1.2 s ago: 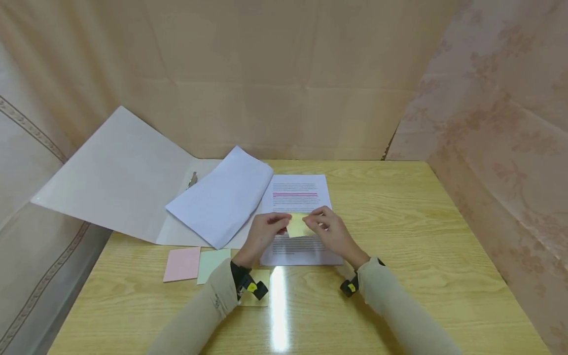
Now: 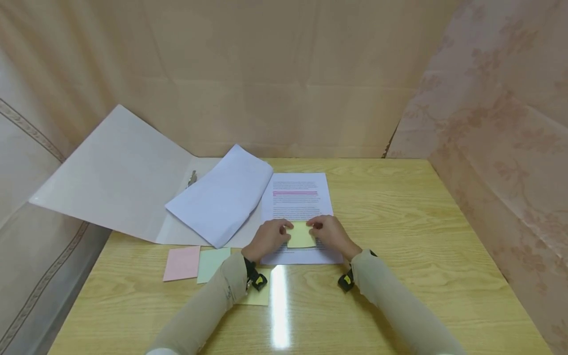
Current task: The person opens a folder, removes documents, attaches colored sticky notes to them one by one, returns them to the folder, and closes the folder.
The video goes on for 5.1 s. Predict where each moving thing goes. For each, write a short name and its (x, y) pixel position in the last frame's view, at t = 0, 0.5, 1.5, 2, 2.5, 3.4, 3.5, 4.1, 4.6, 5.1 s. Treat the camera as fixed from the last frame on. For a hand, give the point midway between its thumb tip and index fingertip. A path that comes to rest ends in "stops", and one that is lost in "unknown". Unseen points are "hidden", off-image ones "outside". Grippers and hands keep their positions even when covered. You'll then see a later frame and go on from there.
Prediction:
left hand: (293, 232) (293, 233) (295, 231) (290, 233) (291, 236) (201, 199) (183, 197) (178, 199) (187, 190) (219, 198)
right hand: (309, 228) (307, 230) (300, 228) (312, 232) (313, 234) (313, 234) (313, 234) (313, 234) (314, 233) (325, 228)

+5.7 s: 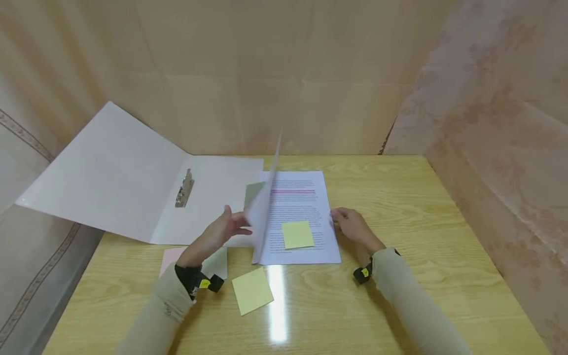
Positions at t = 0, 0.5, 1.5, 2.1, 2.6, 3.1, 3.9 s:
left hand: (247, 212) (258, 226) (259, 220) stops
right hand: (333, 212) (331, 212) (326, 216) stops

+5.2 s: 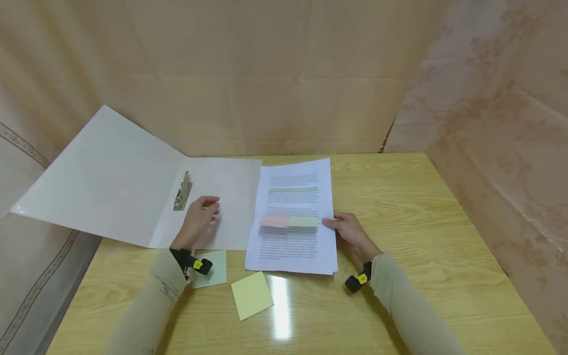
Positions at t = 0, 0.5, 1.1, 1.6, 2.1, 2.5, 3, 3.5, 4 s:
white folder with metal clip: (169, 195) (170, 195) (169, 195) (170, 195) (171, 195) (175, 196) (186, 198) (196, 200) hidden
left hand: (219, 202) (201, 202) (193, 203) (194, 205) (185, 202) (187, 207) (198, 208) (208, 208) unknown

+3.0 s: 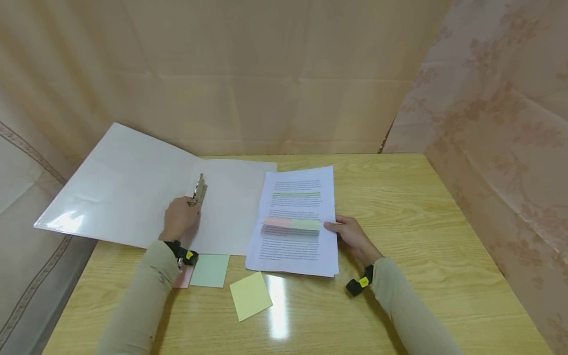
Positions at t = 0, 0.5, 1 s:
white folder with metal clip: (185, 198) (196, 201) hidden

